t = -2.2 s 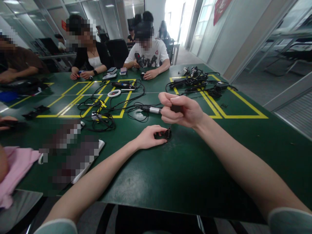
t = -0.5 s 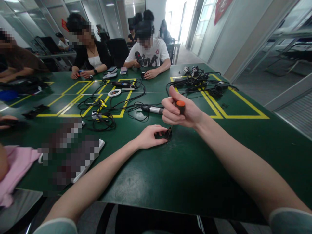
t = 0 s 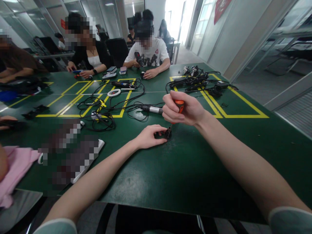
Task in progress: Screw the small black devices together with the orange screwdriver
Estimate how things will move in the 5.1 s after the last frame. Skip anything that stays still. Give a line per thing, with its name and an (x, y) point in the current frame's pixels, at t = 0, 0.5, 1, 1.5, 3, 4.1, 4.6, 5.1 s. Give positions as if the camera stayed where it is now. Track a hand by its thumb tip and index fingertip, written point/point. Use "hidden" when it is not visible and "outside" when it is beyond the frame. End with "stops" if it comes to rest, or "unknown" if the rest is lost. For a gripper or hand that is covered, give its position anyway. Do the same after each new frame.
orange and black screwdriver: (177, 110) (177, 112) (176, 111) (177, 108) (176, 108) (171, 119) (172, 113) (172, 115)
left hand: (167, 141)/(169, 133) (167, 141)/(169, 132) (167, 141)/(169, 132) (167, 141)/(169, 132) (168, 140)/(168, 132) (166, 139)/(168, 134) (165, 131)/(169, 133) (165, 132)/(169, 133)
right hand: (167, 90)/(179, 111) (171, 96)/(175, 109) (166, 93)/(172, 108) (167, 86)/(178, 107) (164, 95)/(172, 107) (160, 98)/(165, 111) (168, 112)/(166, 110) (166, 111)/(166, 109)

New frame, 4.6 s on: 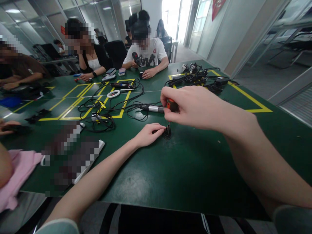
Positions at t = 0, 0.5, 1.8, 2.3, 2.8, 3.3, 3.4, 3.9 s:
right hand: (166, 110)/(164, 108) (164, 108)/(164, 107) (162, 109)/(174, 114) (166, 110)/(170, 111) (167, 112)/(168, 112) (169, 114)/(167, 113) (166, 115)/(168, 113) (159, 114)/(167, 114)

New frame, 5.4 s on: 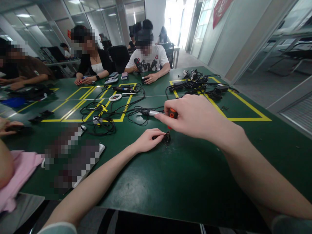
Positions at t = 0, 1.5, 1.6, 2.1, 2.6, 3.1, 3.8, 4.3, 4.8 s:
left hand: (164, 136)/(168, 137) (165, 143)/(168, 136) stops
right hand: (159, 114)/(169, 118) (167, 117)/(166, 117) (168, 117)/(166, 115) (170, 117)/(169, 117) (170, 121)/(170, 120) (165, 120)/(169, 120) (165, 118)/(172, 121) (170, 120)/(172, 120) (170, 121)/(172, 120)

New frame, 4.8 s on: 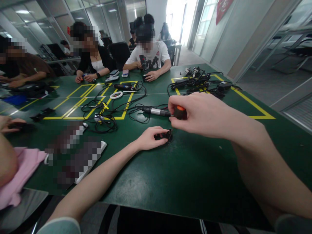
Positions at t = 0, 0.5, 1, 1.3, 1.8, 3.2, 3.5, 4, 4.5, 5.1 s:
right hand: (172, 119)/(175, 117) (172, 117)/(172, 115) (170, 117)/(172, 115) (169, 113)/(172, 114) (169, 117)/(168, 113) (164, 114)/(173, 115) (167, 115)/(171, 114) (164, 112)/(175, 114) (166, 110)/(175, 114) (169, 112)/(170, 111)

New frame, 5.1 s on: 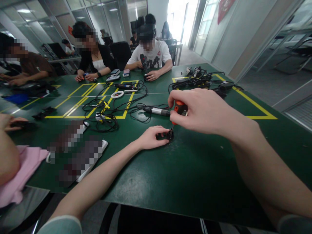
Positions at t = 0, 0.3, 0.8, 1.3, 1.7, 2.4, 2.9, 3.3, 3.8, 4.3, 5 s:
orange and black screwdriver: (177, 114) (178, 115) (179, 116) (182, 109) (182, 104) (192, 104) (197, 108) (190, 139) (191, 148) (189, 154) (189, 154)
small black device housing: (165, 136) (165, 136) (166, 136) (166, 135) (167, 134) (168, 133) (167, 135) (166, 131) (154, 130) (158, 136) (166, 136)
left hand: (169, 142)/(172, 133) (169, 142)/(172, 133) (171, 143)/(170, 135) (169, 142)/(168, 136) (170, 144)/(169, 137) (172, 143)/(171, 135) (171, 142)/(169, 138) (171, 137)/(167, 137) (157, 125)/(150, 133) (159, 134)/(153, 138) (165, 134)/(156, 139)
right hand: (170, 111)/(172, 110) (171, 112)/(172, 113) (165, 114)/(174, 115) (164, 115)/(171, 114) (163, 113)/(170, 113) (164, 111)/(169, 112) (177, 107)/(178, 104) (177, 128)/(180, 127) (177, 130)/(176, 129) (168, 135)/(165, 133) (163, 141)/(160, 134)

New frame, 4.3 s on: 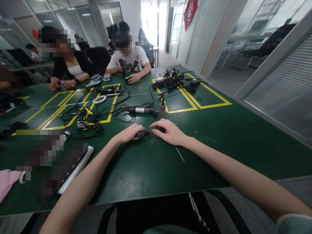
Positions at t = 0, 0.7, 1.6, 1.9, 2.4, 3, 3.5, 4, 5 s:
small black device housing: (144, 134) (151, 132) (161, 124) (160, 128) (161, 129) (163, 127) (162, 125) (160, 122) (160, 124)
small metal shaft with round base: hidden hidden (142, 124) (146, 122) (147, 123) (147, 124) (148, 123) (151, 125) (155, 122)
left hand: (145, 132)/(140, 136) (149, 131)/(143, 137) (143, 131)/(142, 124) (148, 129)/(145, 124) (149, 130)/(147, 124) (142, 127)/(144, 124) (147, 130)/(147, 124) (145, 125)/(146, 124) (162, 143)/(162, 143)
right hand: (152, 131)/(150, 130) (149, 138)/(146, 132) (156, 129)/(155, 123) (154, 133)/(155, 128) (155, 133)/(152, 128) (158, 131)/(157, 127) (159, 128)/(155, 121) (154, 129)/(152, 121) (153, 129)/(156, 127)

